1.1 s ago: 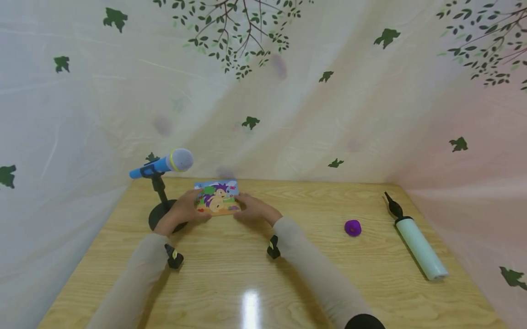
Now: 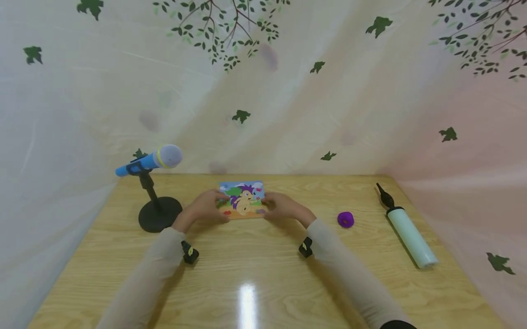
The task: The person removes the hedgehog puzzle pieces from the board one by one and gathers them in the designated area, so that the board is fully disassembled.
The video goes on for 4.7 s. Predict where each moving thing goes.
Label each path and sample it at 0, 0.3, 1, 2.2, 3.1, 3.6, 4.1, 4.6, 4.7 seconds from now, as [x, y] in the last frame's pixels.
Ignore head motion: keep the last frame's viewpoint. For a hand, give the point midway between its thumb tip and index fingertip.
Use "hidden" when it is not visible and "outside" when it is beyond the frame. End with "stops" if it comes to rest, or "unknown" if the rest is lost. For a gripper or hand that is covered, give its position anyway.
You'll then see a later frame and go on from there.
hedgehog puzzle board: [242, 200] [256, 204] [274, 210] [275, 212] stops
blue and green puzzle piece: [228, 189] [241, 192] [259, 198] [260, 199] stops
purple and green puzzle piece: [242, 189] [255, 192] [273, 198] stops
blue, white and purple puzzle piece: [256, 189] [269, 192] [286, 198] stops
left hand: [230, 209] [242, 213] [261, 222] [261, 220] [264, 204] stops
right hand: [264, 208] [278, 211] [297, 219] stops

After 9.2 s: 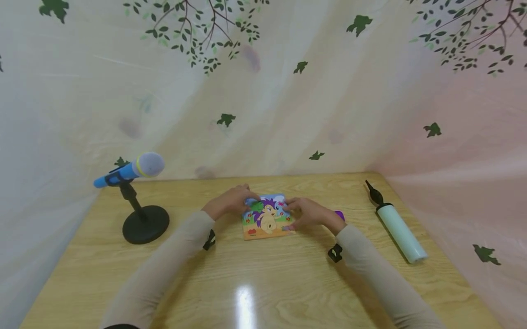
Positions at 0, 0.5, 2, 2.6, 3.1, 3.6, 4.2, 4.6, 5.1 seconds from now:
blue and green puzzle piece: [252, 203] [250, 204] [231, 205] [192, 219] stops
left hand: [256, 206] [255, 208] [233, 205] [197, 219] [190, 221] [190, 221] [213, 212] [249, 204] [263, 204]

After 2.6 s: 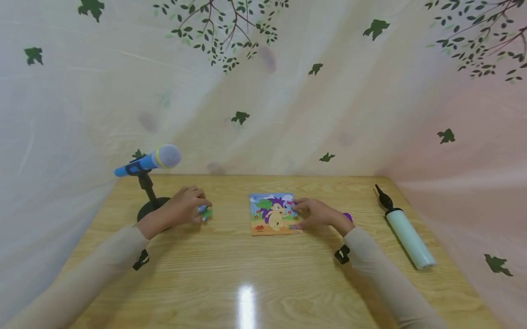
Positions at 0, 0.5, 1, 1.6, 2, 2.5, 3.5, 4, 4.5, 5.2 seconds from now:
left hand: [209, 212] [202, 214] [203, 214] [225, 206] [259, 201] [273, 201] stops

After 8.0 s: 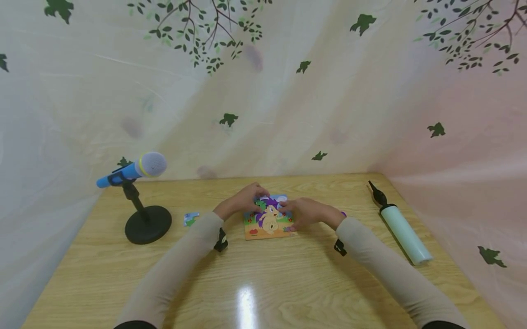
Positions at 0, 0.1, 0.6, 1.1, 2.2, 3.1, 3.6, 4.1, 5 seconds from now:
purple and green puzzle piece: [266, 202] [266, 202] [266, 201] [265, 201] [264, 201] [262, 199] [244, 200] [224, 210] [214, 213]
left hand: [267, 204] [267, 204] [265, 201] [265, 201] [264, 200] [261, 197] [242, 199] [219, 204] [209, 210]

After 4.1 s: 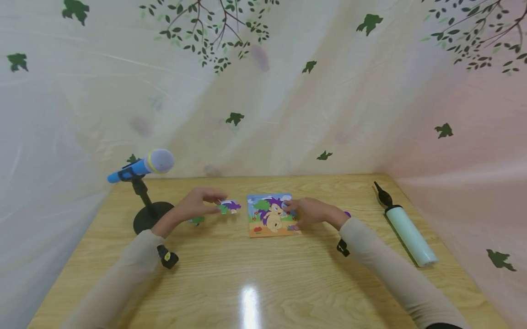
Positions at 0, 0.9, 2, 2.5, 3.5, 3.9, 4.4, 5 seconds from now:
purple and green puzzle piece: [229, 207] [220, 210] [219, 213] stops
left hand: [225, 202] [215, 208] [215, 211] [214, 211] [257, 197] [279, 199] [290, 200] [292, 202]

